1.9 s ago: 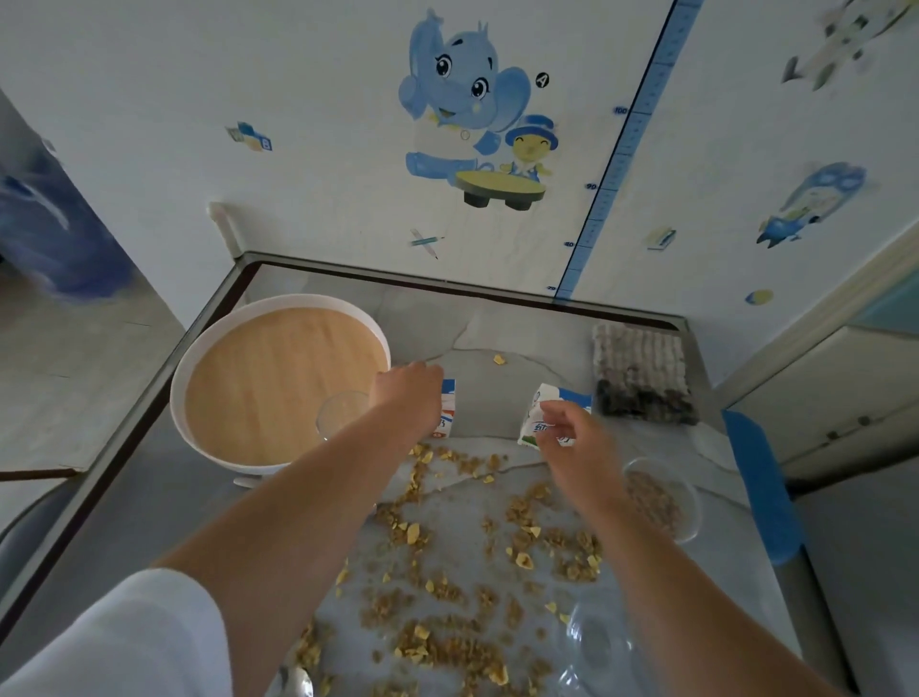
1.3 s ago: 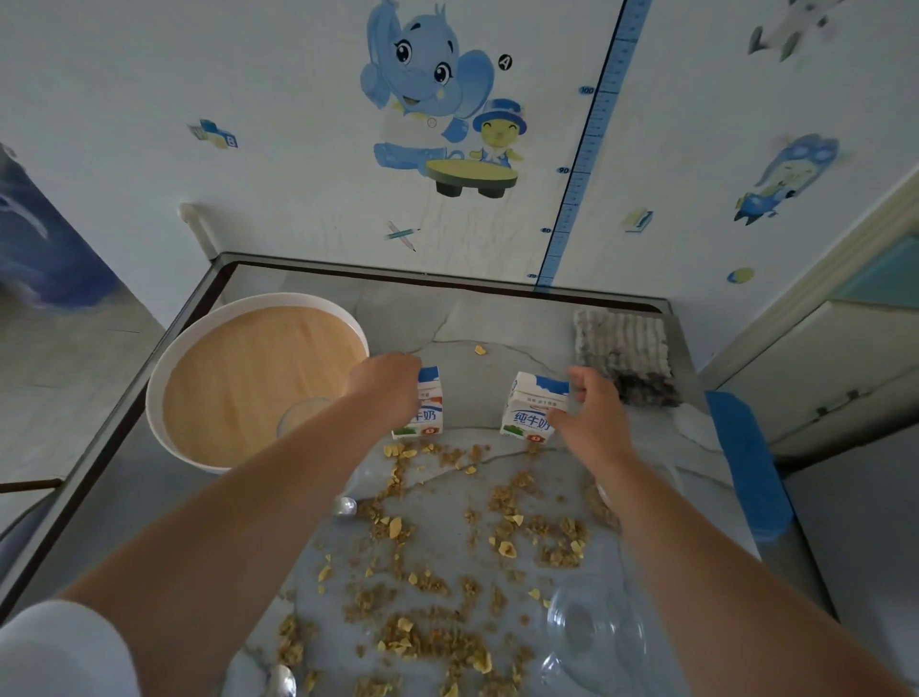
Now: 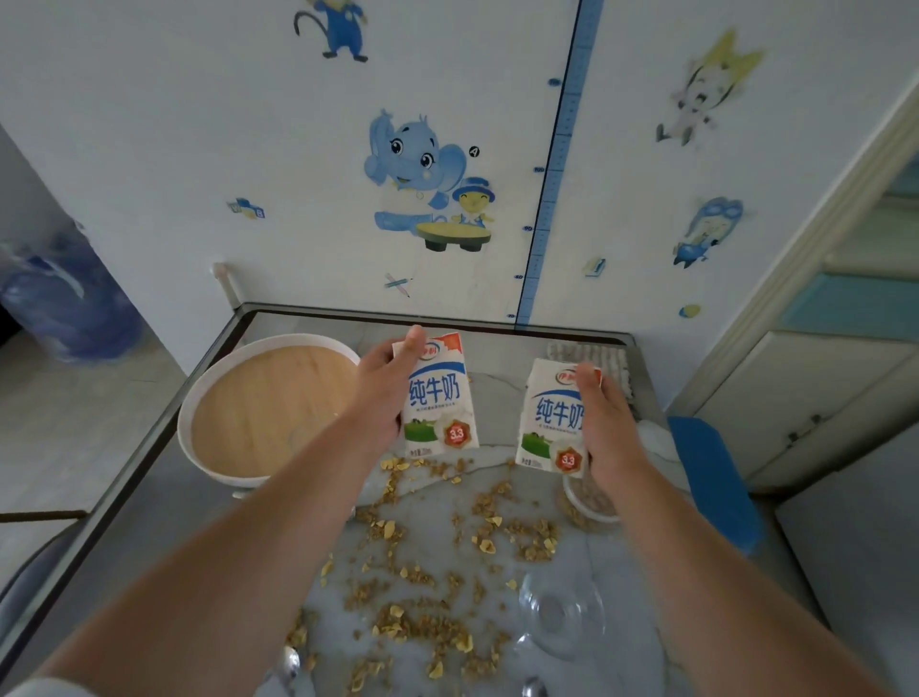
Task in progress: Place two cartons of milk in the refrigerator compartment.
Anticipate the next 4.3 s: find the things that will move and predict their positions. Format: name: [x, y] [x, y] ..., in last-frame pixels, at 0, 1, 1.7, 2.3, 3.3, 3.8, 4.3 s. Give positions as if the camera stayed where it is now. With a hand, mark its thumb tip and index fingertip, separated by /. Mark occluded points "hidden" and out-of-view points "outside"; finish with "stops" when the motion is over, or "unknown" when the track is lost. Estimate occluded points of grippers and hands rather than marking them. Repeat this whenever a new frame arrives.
white and blue milk carton: [437, 395] [588, 640] outside outside outside outside hidden
white and blue milk carton: [556, 417] outside hidden hidden outside outside outside
left hand: [422, 329]/[428, 348] [655, 553]/[642, 585] unknown
right hand: [580, 364]/[572, 374] outside unknown

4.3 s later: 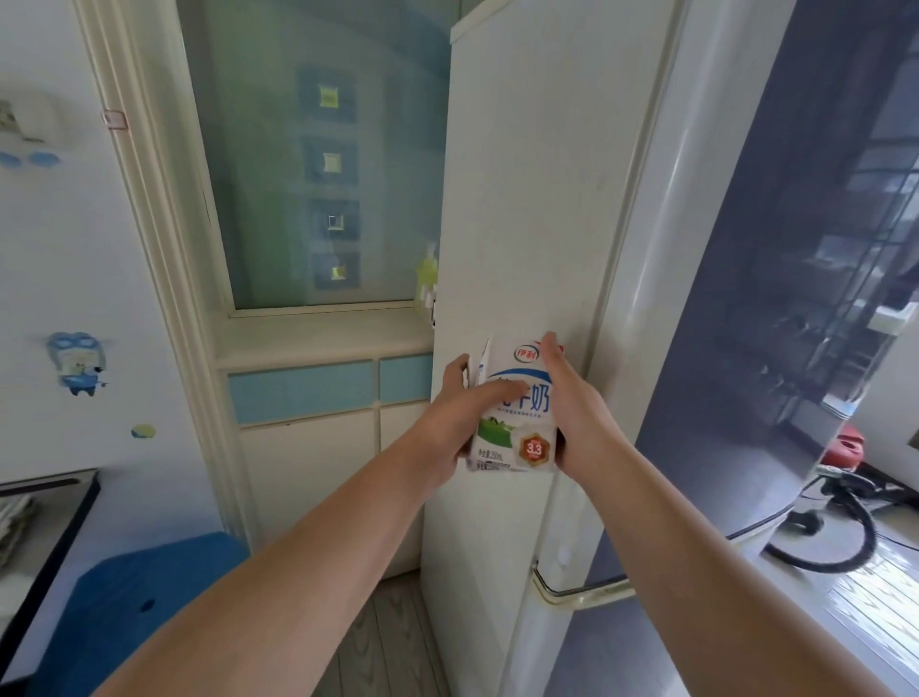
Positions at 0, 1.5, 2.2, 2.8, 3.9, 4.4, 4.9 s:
white and blue milk carton: hidden hidden [603, 453] [663, 382] [624, 271] [611, 266] [607, 269]
white and blue milk carton: [517, 407] [567, 438] [659, 481] [745, 385] [699, 274] [667, 273] [671, 273]
upper refrigerator door: [747, 295] [775, 341] [908, 310] stops
left hand: [527, 393]/[490, 362] [572, 426]/[528, 389] [669, 471]/[629, 421] [695, 343]/[700, 352] [618, 247]/[597, 239] [603, 254]/[574, 237] [615, 263]/[571, 237]
right hand: [537, 332]/[507, 359] [744, 575]/[693, 510] [711, 540]/[754, 543] [709, 388]/[721, 362] [691, 266]/[691, 256] [670, 267]/[662, 253] [692, 270]/[694, 250]

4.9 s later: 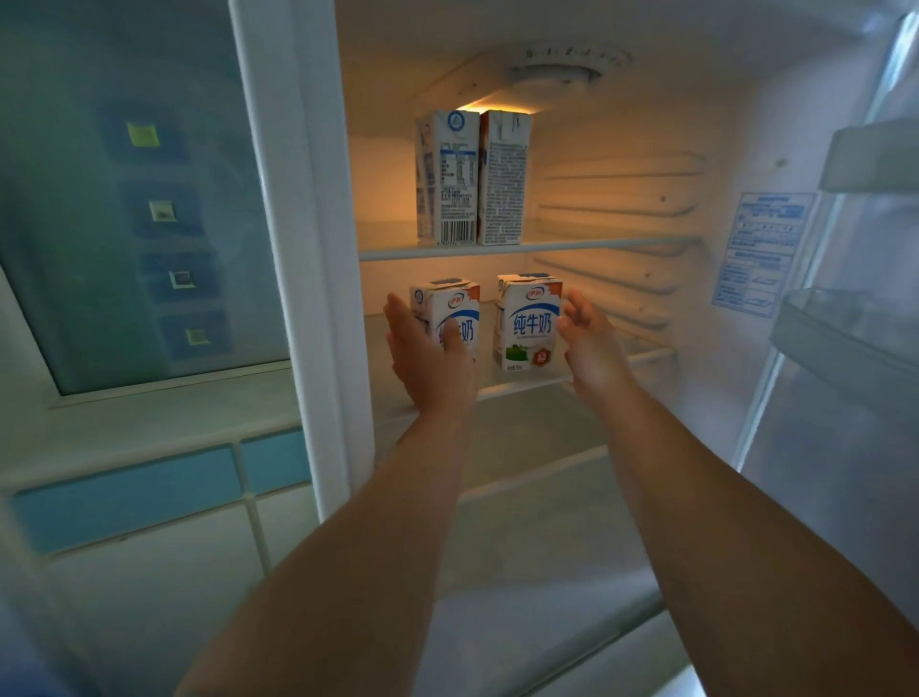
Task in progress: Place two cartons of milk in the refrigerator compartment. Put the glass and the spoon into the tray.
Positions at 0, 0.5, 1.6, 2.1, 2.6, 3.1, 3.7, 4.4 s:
upper refrigerator door: [847, 381] [847, 381] hidden hidden [648, 466] [556, 436] hidden hidden
left hand: [449, 321]/[387, 291] [529, 409]/[506, 377] unknown
right hand: [557, 320]/[564, 291] [645, 401]/[651, 381] unknown

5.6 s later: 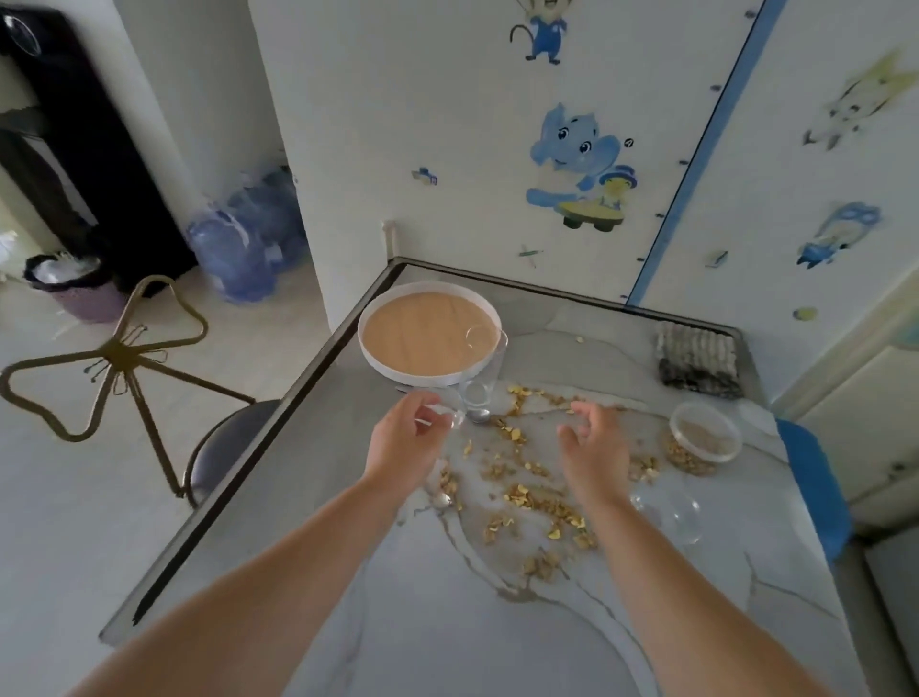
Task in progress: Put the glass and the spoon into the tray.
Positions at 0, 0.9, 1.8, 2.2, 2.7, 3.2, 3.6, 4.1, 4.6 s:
glass cup with handle: [444, 410] [444, 410] [438, 413] [437, 411] [432, 416] [431, 411] [392, 366] [395, 319] [393, 305]
small metal spoon: [435, 503] [435, 503] [405, 467] [467, 424] [448, 414] [445, 414] [411, 369] [411, 319] [408, 305]
left hand: [447, 409]/[441, 396] [394, 410]/[396, 412] [418, 419]/[401, 429] [415, 422]/[406, 438] [415, 425]/[403, 437] [413, 423]/[397, 436] [376, 368]/[368, 384] [379, 318]/[379, 332] [372, 310]/[365, 318]
right hand: [565, 422]/[570, 402] [476, 454]/[476, 456] [419, 468]/[424, 463] [468, 416]/[476, 404] [456, 414]/[458, 418] [446, 418]/[446, 427] [408, 368]/[402, 381] [406, 317]/[401, 325] [404, 314]/[410, 312]

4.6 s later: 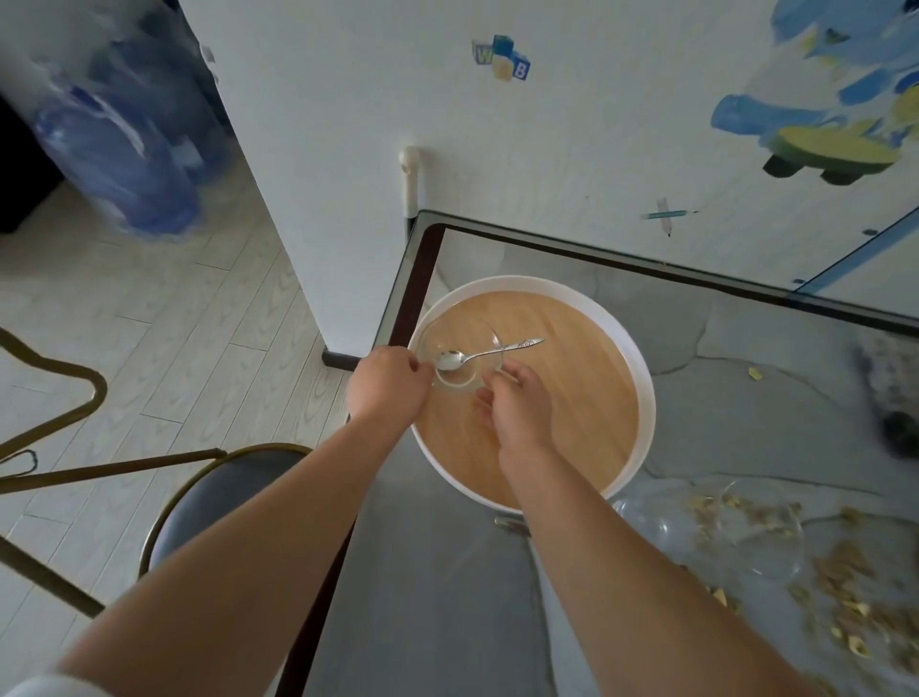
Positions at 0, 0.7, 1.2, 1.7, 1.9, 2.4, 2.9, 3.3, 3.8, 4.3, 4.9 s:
tall clear glass: [711, 527] [711, 527] [711, 527] [711, 527] [711, 527] [711, 527] [704, 509] [690, 498] [685, 446] [492, 381] [472, 386]
long metal spoon: [517, 525] [517, 525] [517, 525] [577, 555] [568, 568] outside [793, 524] [754, 523] [736, 474] [522, 377] [503, 377]
left hand: [418, 363]/[414, 391] [500, 441]/[503, 440] [530, 571]/[536, 565] [504, 548]/[508, 545] [499, 539]/[508, 540] [622, 532]/[625, 508] [727, 571]/[686, 476] [726, 561]/[680, 478] [743, 519]/[668, 417] [525, 425]/[478, 366] [529, 463]/[451, 410]
right hand: [483, 371]/[487, 357] [529, 463]/[533, 443] [607, 609]/[605, 580] [563, 547]/[560, 511] [577, 565]/[562, 537] outside [839, 503]/[821, 532] [794, 517]/[794, 520] [766, 523]/[761, 472] [529, 419]/[517, 395] [582, 441]/[595, 391]

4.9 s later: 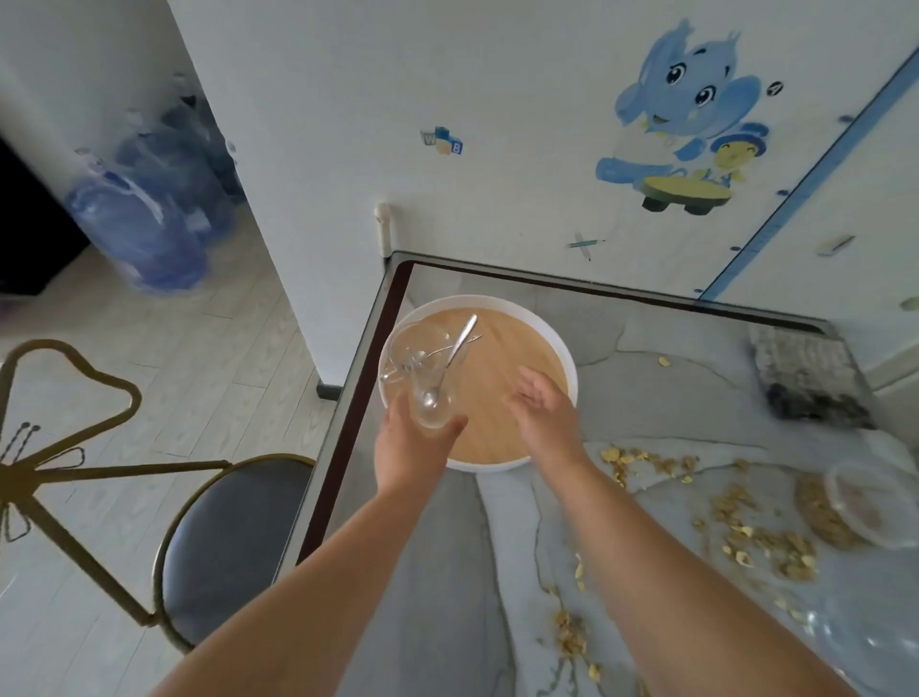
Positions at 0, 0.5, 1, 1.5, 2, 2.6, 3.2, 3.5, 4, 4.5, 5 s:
clear plastic tub of cereal: [859, 506] [859, 506] [859, 506] [859, 506] [863, 504] [619, 383] [520, 356] [501, 332] [488, 321] stops
left hand: [466, 412]/[411, 383] [621, 501]/[584, 444] [800, 570]/[760, 516] [878, 524]/[828, 498] [854, 496]/[824, 478] [606, 388]/[582, 373] [510, 359]/[484, 353] [495, 344]/[481, 349] [523, 359]/[495, 348] [677, 459]/[648, 428] [827, 658]/[812, 629]
right hand: [502, 393]/[514, 363] [714, 546]/[727, 509] [911, 624]/[912, 588] outside [905, 523]/[892, 501] [647, 390]/[645, 373] [545, 351]/[552, 345] [522, 327]/[526, 325] [539, 354]/[537, 334] [739, 438]/[731, 417] outside

